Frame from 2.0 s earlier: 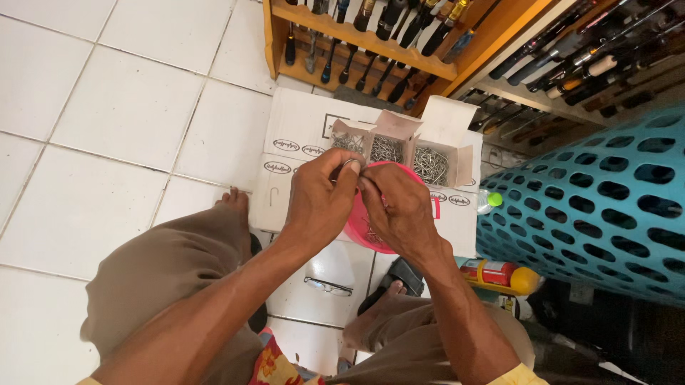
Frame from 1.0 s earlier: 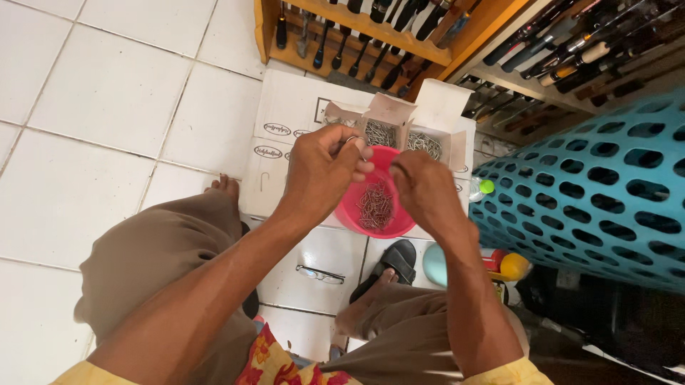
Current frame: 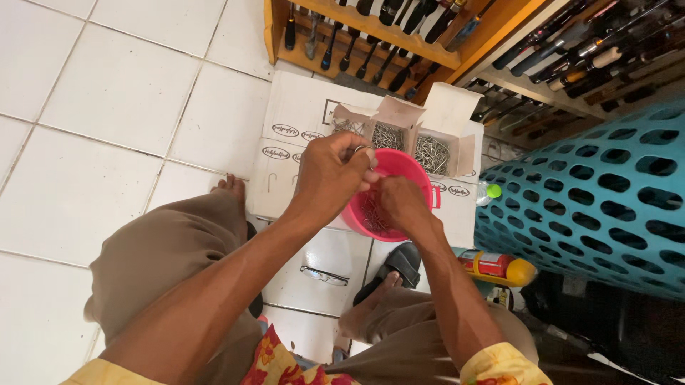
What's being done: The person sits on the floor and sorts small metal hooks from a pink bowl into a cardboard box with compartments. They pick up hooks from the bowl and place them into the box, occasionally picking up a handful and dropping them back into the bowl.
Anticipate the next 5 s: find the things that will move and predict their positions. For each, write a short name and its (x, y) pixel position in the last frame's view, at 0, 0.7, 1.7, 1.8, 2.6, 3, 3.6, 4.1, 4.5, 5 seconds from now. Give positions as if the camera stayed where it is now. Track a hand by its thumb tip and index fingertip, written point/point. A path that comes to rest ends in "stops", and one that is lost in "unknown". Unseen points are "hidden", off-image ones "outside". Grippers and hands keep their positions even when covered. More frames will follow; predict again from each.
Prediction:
silver fishing hook: hidden hidden hidden hidden hidden hidden hidden (399, 201) (405, 200) (395, 186)
left hand: (368, 153)/(376, 150) (373, 154)/(378, 154) (332, 135)/(343, 138) (329, 134)/(340, 137) (327, 130)/(339, 133) (338, 135)/(350, 144) (355, 140)/(363, 143) (373, 160)/(380, 165) (378, 162)/(384, 171) (386, 183)/(387, 193)
right hand: (381, 193)/(382, 201) (382, 175)/(376, 175) (375, 145)/(371, 149) (369, 143)/(370, 143) (369, 141)/(369, 149) (372, 190)/(377, 193) (376, 200)/(369, 196) (402, 188)/(391, 185) (411, 189)/(398, 187) (402, 188)/(393, 185)

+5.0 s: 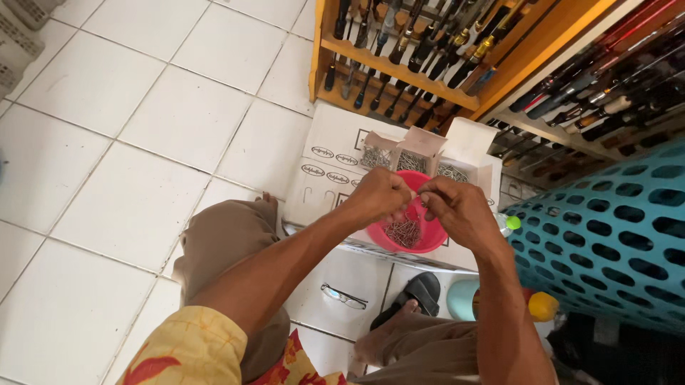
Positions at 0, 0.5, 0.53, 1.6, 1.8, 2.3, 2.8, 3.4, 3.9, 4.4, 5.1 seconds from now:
left hand: (409, 194)/(410, 204) (408, 185)/(411, 190) (407, 185)/(411, 190) (391, 174)/(397, 178) (383, 155)/(388, 163) (374, 146)/(380, 153) (390, 158)/(397, 168) (394, 166)/(400, 176) (399, 174)/(403, 184) (407, 177)/(408, 188) (373, 140)/(383, 147)
right hand: (424, 197)/(416, 194) (422, 195)/(423, 176) (421, 196)/(423, 176) (412, 165)/(406, 165) (404, 158)/(402, 157) (388, 145)/(388, 148) (407, 205)/(401, 208) (383, 208)/(382, 210) (422, 182)/(417, 178) (416, 187)/(412, 184) (393, 165)/(393, 165)

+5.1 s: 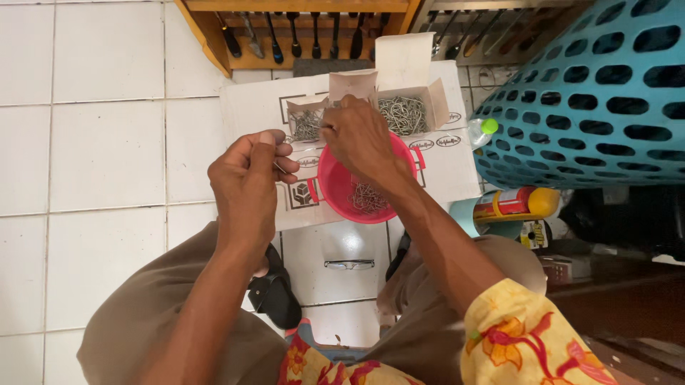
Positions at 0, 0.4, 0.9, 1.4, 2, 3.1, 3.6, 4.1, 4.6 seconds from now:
small bunch of metal hooks: (278, 167) (282, 169) (299, 178) (300, 178) hidden (287, 170) (300, 180) (302, 182) (314, 165)
left hand: (267, 140)/(287, 140) (272, 141)/(290, 141) (291, 149)/(310, 150) (295, 147)/(314, 151) (331, 161)/(339, 169) (275, 140)/(295, 142) (291, 151)/(311, 152) (293, 154)/(311, 157) (322, 166)/(330, 165)
right hand: (327, 134)/(328, 133) (315, 123)/(316, 124) (354, 170)/(356, 173) (352, 174)/(355, 179) (351, 159)/(349, 159) (328, 114)/(326, 113) (367, 169)/(369, 171) (346, 163)/(345, 165) (340, 161)/(327, 152)

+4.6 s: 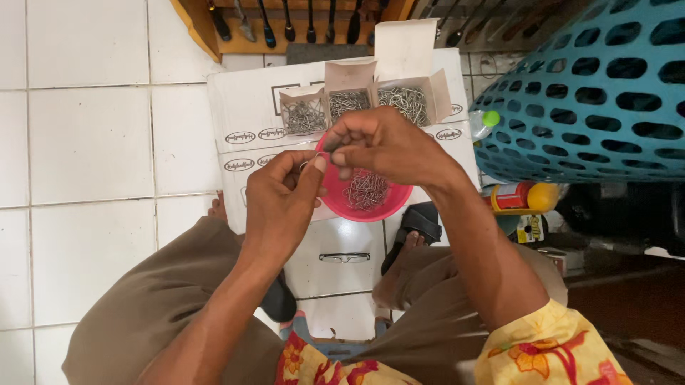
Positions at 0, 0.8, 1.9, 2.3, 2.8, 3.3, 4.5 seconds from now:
small bunch of metal hooks: (308, 165) (285, 177) (294, 185) (296, 187) (318, 171) (315, 163) (282, 183)
left hand: (317, 167)/(325, 165) (273, 147)/(289, 141) (282, 150)/(302, 145) (284, 153)/(303, 149) (330, 172)/(338, 170) (318, 164)/(329, 172) (270, 148)/(288, 144)
right hand: (337, 161)/(323, 151) (338, 118)/(334, 120) (360, 163)/(360, 165) (362, 158)/(359, 159) (339, 164)/(331, 150) (348, 154)/(341, 153) (333, 119)/(332, 128)

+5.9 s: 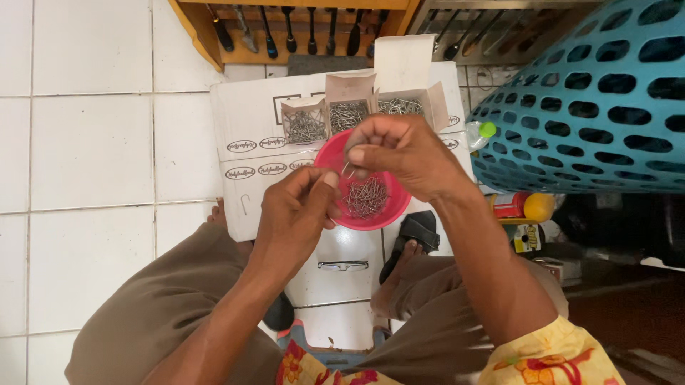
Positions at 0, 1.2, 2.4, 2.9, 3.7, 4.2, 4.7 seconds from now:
small bunch of metal hooks: (321, 180) (265, 196) (287, 211) (319, 199) (351, 186) (345, 180) (361, 181)
silver fishing hook: hidden hidden hidden hidden (380, 171) (377, 170) (372, 157)
left hand: (329, 180)/(341, 185) (254, 161)/(276, 161) (279, 173)/(302, 173) (310, 179)/(327, 179) (368, 188)/(370, 171) (357, 172)/(365, 175) (351, 170)/(363, 175)
right hand: (351, 156)/(347, 148) (314, 119)/(316, 121) (350, 165)/(353, 177) (362, 170)/(353, 174) (390, 166)/(384, 170) (382, 177)/(372, 167) (391, 172)/(377, 145)

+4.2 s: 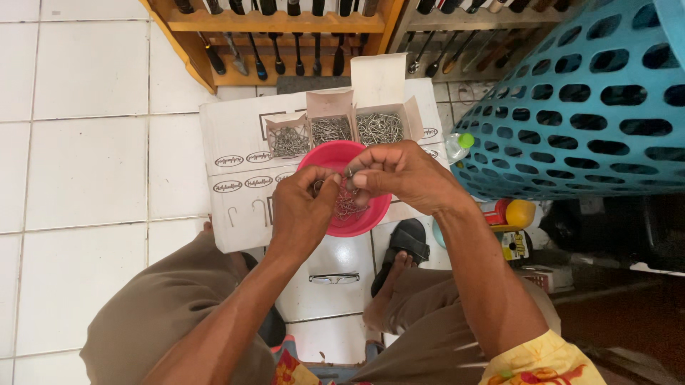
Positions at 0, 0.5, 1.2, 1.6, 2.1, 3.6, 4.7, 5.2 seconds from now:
small bunch of metal hooks: (322, 186) (337, 186) (337, 186) (335, 180) (321, 163) (255, 182) (293, 178) (303, 179)
left hand: (333, 178)/(341, 181) (327, 176)/(339, 181) (337, 176)/(344, 186) (332, 172)/(339, 181) (329, 156)/(339, 178) (249, 154)/(261, 143) (306, 170)/(316, 169) (315, 172)/(324, 176)
right hand: (354, 181)/(345, 173) (364, 176)/(350, 152) (361, 170)/(352, 146) (359, 161)/(355, 135) (342, 178)/(335, 155) (344, 179)/(346, 181) (351, 173)/(344, 181) (352, 184)/(338, 173)

